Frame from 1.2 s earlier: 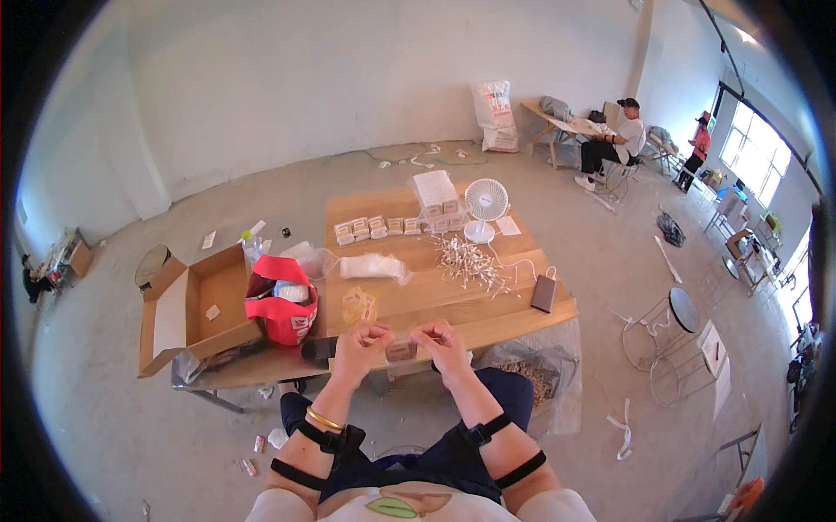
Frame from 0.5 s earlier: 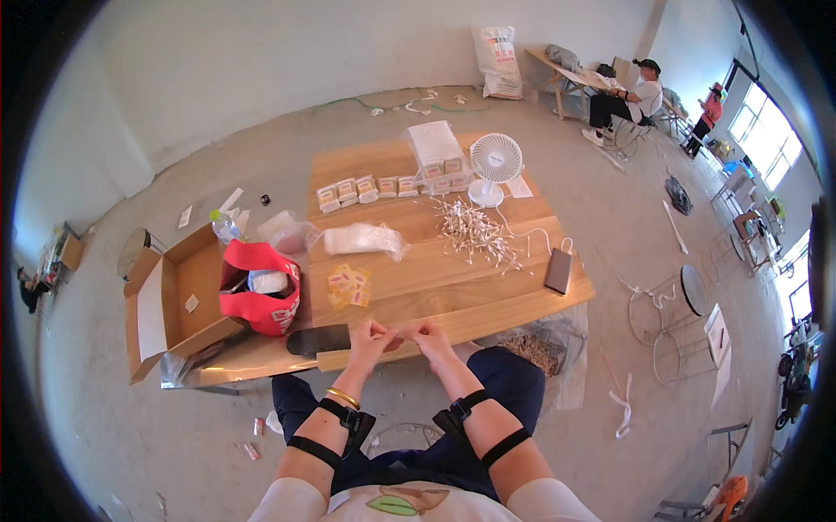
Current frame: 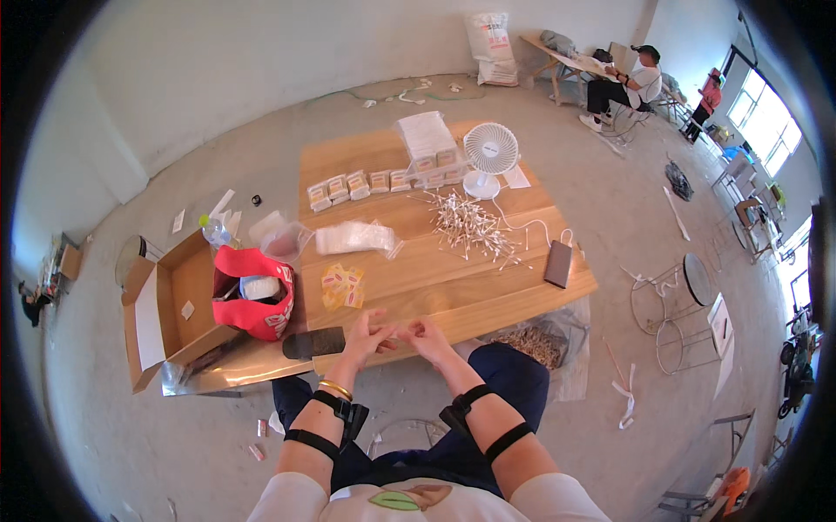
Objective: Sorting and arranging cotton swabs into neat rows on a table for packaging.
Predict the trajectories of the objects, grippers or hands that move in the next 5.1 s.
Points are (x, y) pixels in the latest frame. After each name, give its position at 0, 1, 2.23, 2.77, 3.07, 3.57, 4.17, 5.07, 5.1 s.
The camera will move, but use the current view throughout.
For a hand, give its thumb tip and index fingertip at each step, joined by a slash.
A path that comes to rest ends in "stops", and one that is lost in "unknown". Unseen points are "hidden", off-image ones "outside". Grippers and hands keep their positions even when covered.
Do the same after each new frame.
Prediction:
labeled packet of cotton swabs: (391, 338) (374, 365) (401, 226) (389, 187) (383, 180) stops
small empty clear plastic bag: hidden hidden (381, 239) (381, 239) (381, 239) (394, 263) (379, 350) (380, 365) (383, 364)
left hand: (391, 327)/(381, 312) (388, 371)/(387, 360) (372, 308)/(339, 271) (363, 299)/(348, 276) (368, 301)/(350, 277) (363, 299)/(343, 278) (383, 366)/(381, 362) (396, 364)/(381, 351) (394, 359)/(377, 348)
right hand: (394, 330)/(407, 328) (379, 311)/(383, 314) (417, 235)/(416, 239) (398, 193)/(406, 193) (408, 200)/(413, 197) (413, 275)/(417, 275) (393, 345)/(394, 342) (393, 357)/(402, 351) (392, 361)/(403, 354)

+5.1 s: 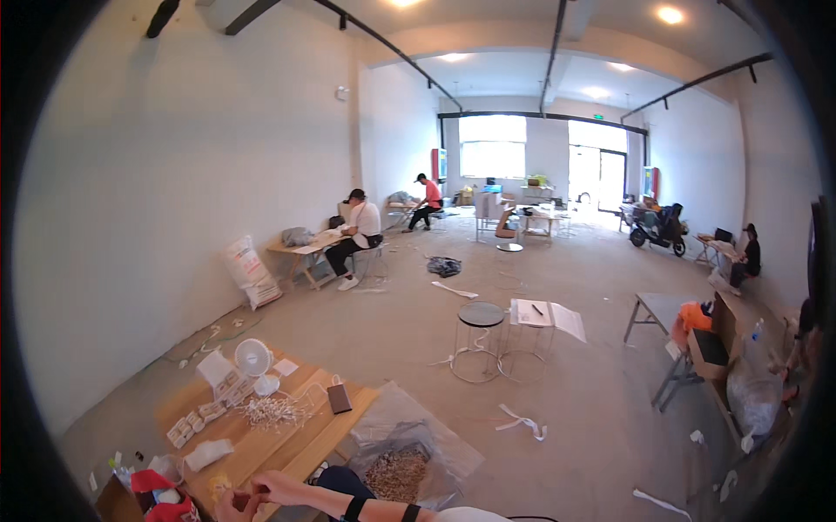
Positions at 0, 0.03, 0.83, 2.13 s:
small empty clear plastic bag: (243, 495) (244, 493) hidden outside
left hand: (259, 497)/(249, 496) (257, 496)/(246, 496) (296, 502)/(287, 484) outside
right hand: (257, 496)/(262, 492) (256, 497)/(262, 492) (285, 487)/(290, 480) outside

